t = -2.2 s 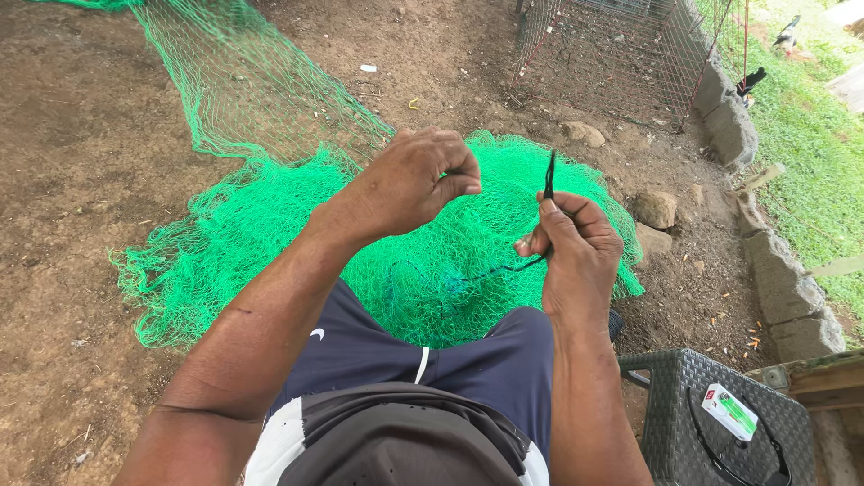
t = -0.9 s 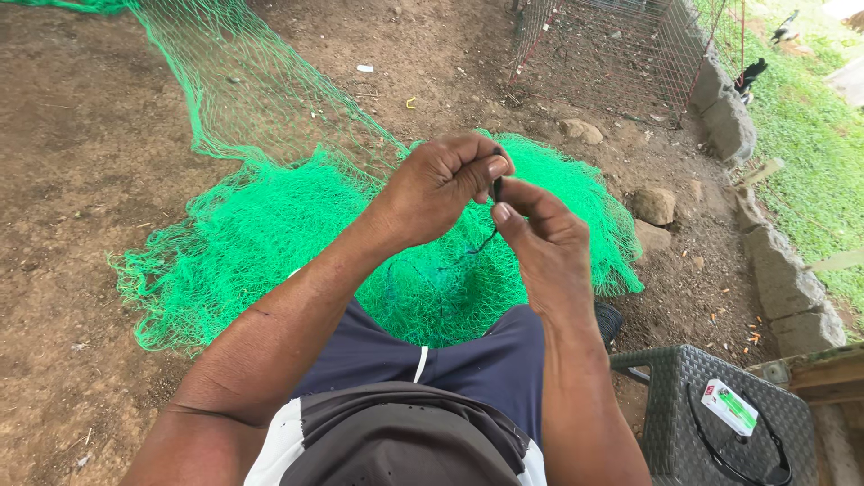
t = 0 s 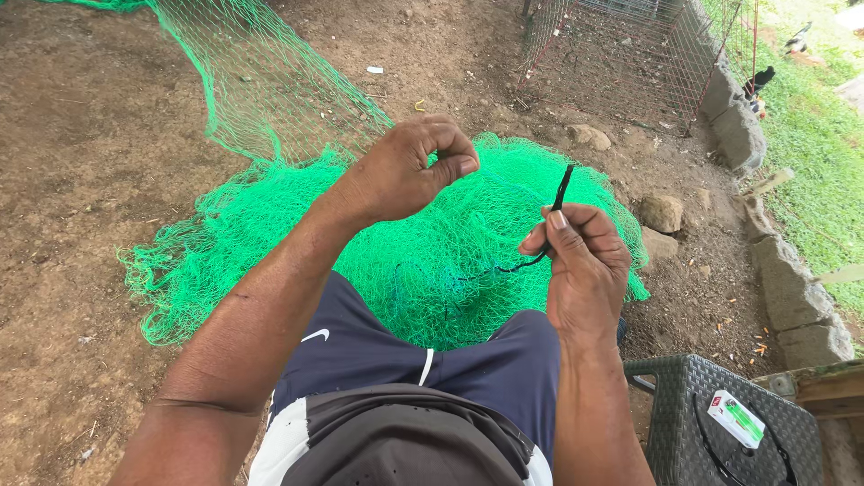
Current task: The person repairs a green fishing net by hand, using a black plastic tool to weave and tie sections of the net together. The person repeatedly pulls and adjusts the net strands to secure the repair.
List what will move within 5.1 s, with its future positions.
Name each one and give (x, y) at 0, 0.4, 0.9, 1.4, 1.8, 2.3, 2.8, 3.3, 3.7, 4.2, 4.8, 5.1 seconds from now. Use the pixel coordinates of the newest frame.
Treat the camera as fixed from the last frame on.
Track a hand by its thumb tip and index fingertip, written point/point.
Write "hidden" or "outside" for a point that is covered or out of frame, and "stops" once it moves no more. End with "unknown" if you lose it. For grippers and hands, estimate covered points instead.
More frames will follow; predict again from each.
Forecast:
black cord with stiff needle-like tip: (556, 207) (523, 203) (489, 194) (448, 158) (444, 174) (455, 197) (469, 205) (473, 212) (467, 193) (473, 202) (483, 173) (501, 148)
green fishing net: (410, 246) (411, 248) (404, 246) (396, 214) (378, 176) (387, 176) (371, 140) (373, 151) (390, 165) (391, 140) (387, 167) (385, 170)
left hand: (472, 167)/(465, 164) (483, 180)/(470, 172) (480, 175)/(489, 169) (431, 112)/(436, 125) (433, 138)/(432, 146) (454, 176)/(457, 179) (470, 181)/(470, 182) (468, 187)/(473, 185) (466, 173)/(465, 178) (470, 178)/(473, 177) (437, 161)/(442, 137) (431, 140)/(432, 136)
right hand: (558, 217)/(552, 211) (525, 205)/(522, 202) (496, 195)/(491, 190) (497, 180)/(489, 175) (464, 190)/(462, 180) (456, 214)/(455, 204) (471, 237)/(468, 218) (472, 242)/(472, 220) (474, 217)/(474, 202) (467, 224)/(460, 203) (487, 188)/(483, 179) (502, 157)/(497, 150)

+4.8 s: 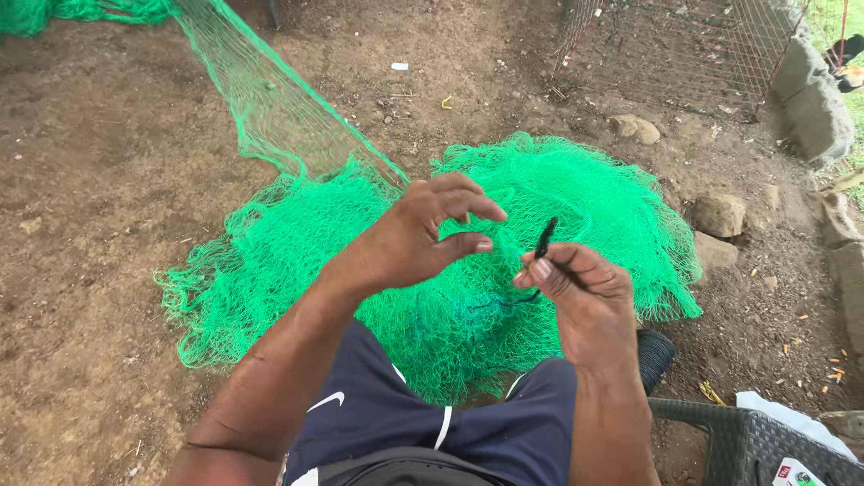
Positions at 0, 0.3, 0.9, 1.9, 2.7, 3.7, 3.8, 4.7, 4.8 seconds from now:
black cord with stiff needle-like tip: (541, 251) (565, 230) (597, 201) (534, 225) (510, 237) (583, 254) (597, 257) (498, 308) (493, 304)
green fishing net: (432, 257) (430, 260) (447, 257) (434, 256) (435, 256) (437, 258) (440, 257) (420, 241) (416, 251)
left hand: (489, 249)/(495, 220) (482, 227)/(483, 218) (479, 222)/(472, 216) (480, 209)/(475, 214) (495, 219)/(505, 214) (484, 238)/(486, 234) (491, 249)/(492, 247) (475, 291)/(478, 288) (482, 301)/(484, 294)
right hand: (546, 269)/(542, 257) (566, 241)/(560, 232) (596, 208)/(587, 201) (532, 227)/(527, 216) (525, 242)/(514, 236) (591, 271)/(584, 259) (605, 272)/(597, 263) (506, 313)/(498, 301) (501, 312)/(491, 300)

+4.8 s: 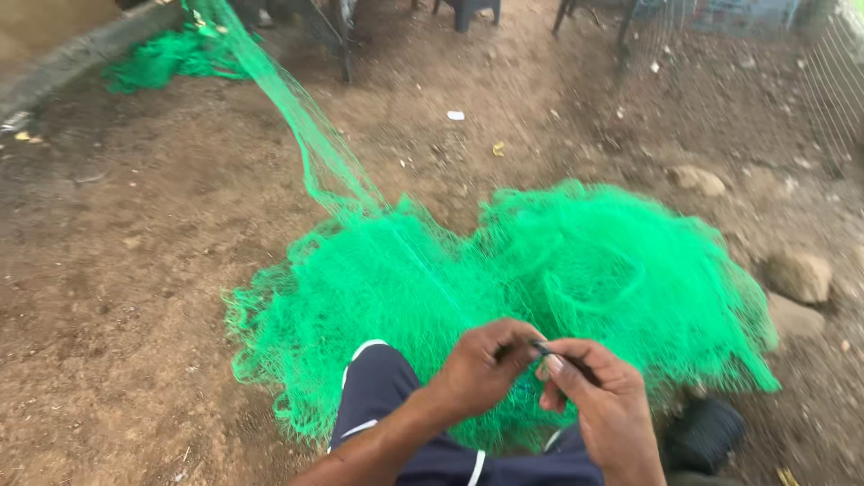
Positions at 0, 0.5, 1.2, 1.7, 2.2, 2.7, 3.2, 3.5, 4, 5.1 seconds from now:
black cord with stiff needle-like tip: (548, 354) (563, 363) (567, 352) (565, 352) (609, 349) (626, 346) (696, 347) (739, 353) (763, 367) (810, 390)
green fishing net: (479, 297) (498, 308) (513, 306) (511, 305) (512, 305) (523, 307) (524, 302) (518, 308) (516, 309) (551, 316)
left hand: (537, 349)/(540, 343) (548, 378)/(556, 373) (572, 360)/(578, 355) (572, 363)/(561, 363) (533, 334)/(545, 315) (551, 330)/(556, 313) (568, 329)/(572, 296) (550, 312)/(554, 277) (559, 290)/(562, 271) (629, 334)/(630, 313)
right hand: (556, 363)/(546, 350) (581, 371)/(564, 353) (578, 367)/(577, 328) (571, 357)/(566, 335) (617, 344)/(604, 341) (630, 343)/(623, 333) (710, 352)/(692, 352) (764, 353)/(744, 352) (793, 371)/(770, 368) (829, 383)/(812, 382)

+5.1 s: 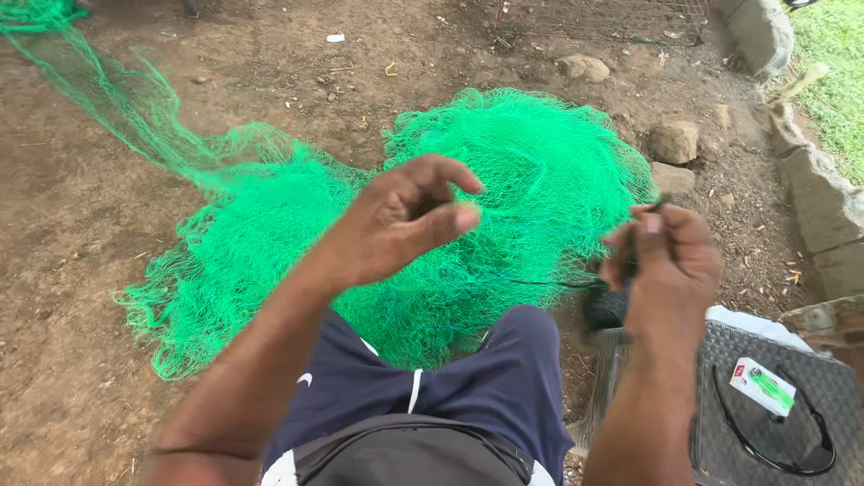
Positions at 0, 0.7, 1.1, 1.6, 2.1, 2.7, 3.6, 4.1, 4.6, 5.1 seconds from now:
black cord with stiff needle-like tip: (639, 227) (507, 228) (477, 232) (464, 232) (451, 251) (425, 256) (445, 263) (429, 249) (432, 252) (481, 219)
green fishing net: (394, 223) (365, 219) (362, 221) (360, 217) (359, 219) (361, 224) (371, 219) (371, 216) (360, 221) (356, 223)
left hand: (471, 220)/(474, 198) (382, 220)/(375, 213) (356, 215)/(377, 233) (381, 237)/(397, 225) (398, 250)/(407, 224) (413, 250)/(422, 231) (434, 264)/(445, 258) (406, 233)/(425, 236) (422, 244)/(430, 235) (430, 284)/(432, 245)
right hand: (652, 216)/(640, 220) (512, 221)/(504, 215) (486, 227)/(472, 223) (464, 233)/(459, 220) (447, 253)/(444, 240) (430, 260)/(426, 253) (458, 256)/(443, 233) (452, 259)/(446, 234) (433, 267)/(426, 263) (480, 230)/(465, 238)

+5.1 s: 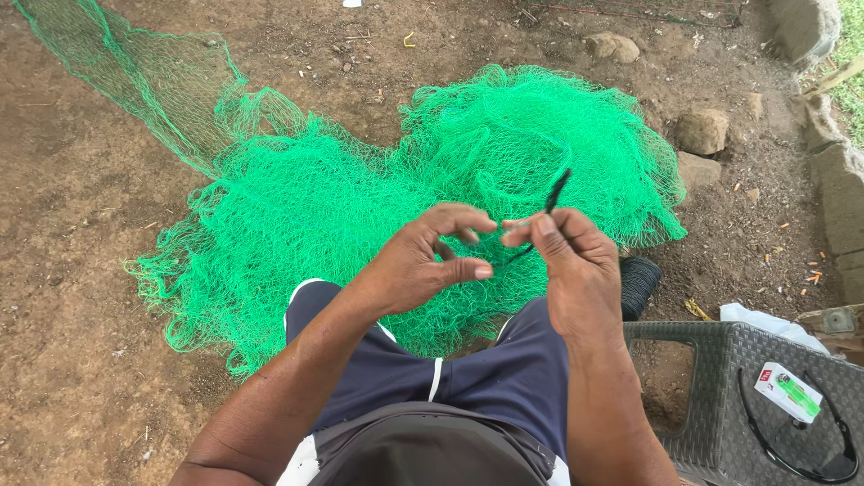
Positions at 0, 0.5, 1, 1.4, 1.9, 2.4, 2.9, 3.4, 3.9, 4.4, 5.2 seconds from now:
black cord with stiff needle-like tip: (547, 209) (629, 211) (587, 219) (579, 212) (559, 219) (521, 243) (514, 242) (521, 224) (493, 241) (509, 244) (567, 224)
green fishing net: (412, 205) (406, 211) (411, 208) (413, 208) (418, 205) (433, 201) (427, 203) (425, 199) (416, 201) stops
left hand: (487, 274)/(490, 233) (494, 246)/(498, 196) (483, 212)/(469, 215) (472, 210)/(477, 210) (468, 230)/(481, 235) (456, 220)/(459, 232) (473, 230)/(474, 237) (494, 246)/(501, 251) (486, 225)/(498, 219) (483, 226)/(495, 222) (477, 255)/(491, 230)
right hand: (545, 221)/(527, 228) (622, 223)/(603, 229) (575, 226)/(569, 227) (588, 217)/(566, 217) (565, 228)/(555, 220) (525, 255)/(528, 239) (513, 249)/(516, 235) (515, 233)/(550, 212) (489, 262)/(506, 208) (505, 254)/(494, 245) (562, 228)/(547, 223)

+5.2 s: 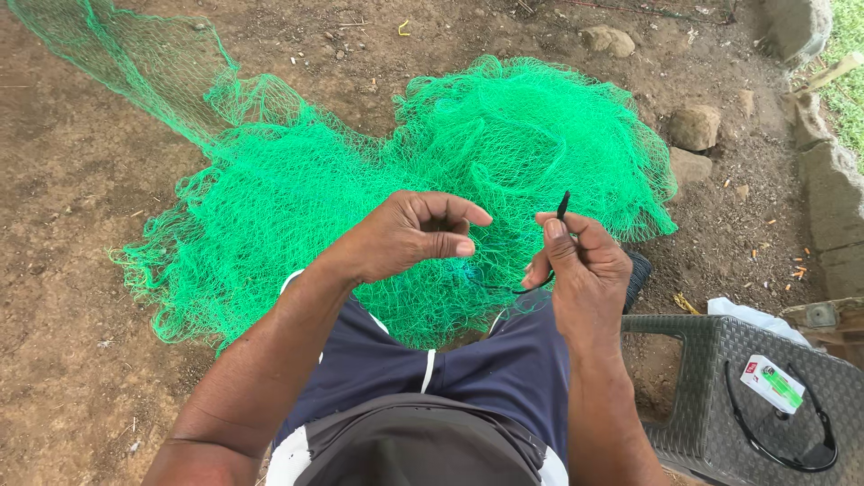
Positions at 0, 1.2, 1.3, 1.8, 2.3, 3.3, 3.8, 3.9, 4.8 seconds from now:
black cord with stiff needle-like tip: (559, 220) (528, 220) (513, 225) (500, 216) (510, 208) (554, 212) (528, 222) (504, 221) (482, 213)
left hand: (468, 250)/(483, 225) (457, 176)/(462, 188) (461, 185)/(467, 193) (483, 212)/(485, 214) (479, 232)/(485, 223) (447, 214)/(452, 195) (457, 203)/(455, 186) (466, 203)/(464, 183) (481, 198)/(484, 196)
right hand: (554, 224)/(539, 218) (522, 226)/(519, 206) (506, 234)/(505, 212) (494, 221)/(498, 203) (509, 212)/(510, 200) (566, 207)/(552, 200) (523, 214)/(515, 197) (500, 225)/(496, 210) (486, 216)/(489, 211)

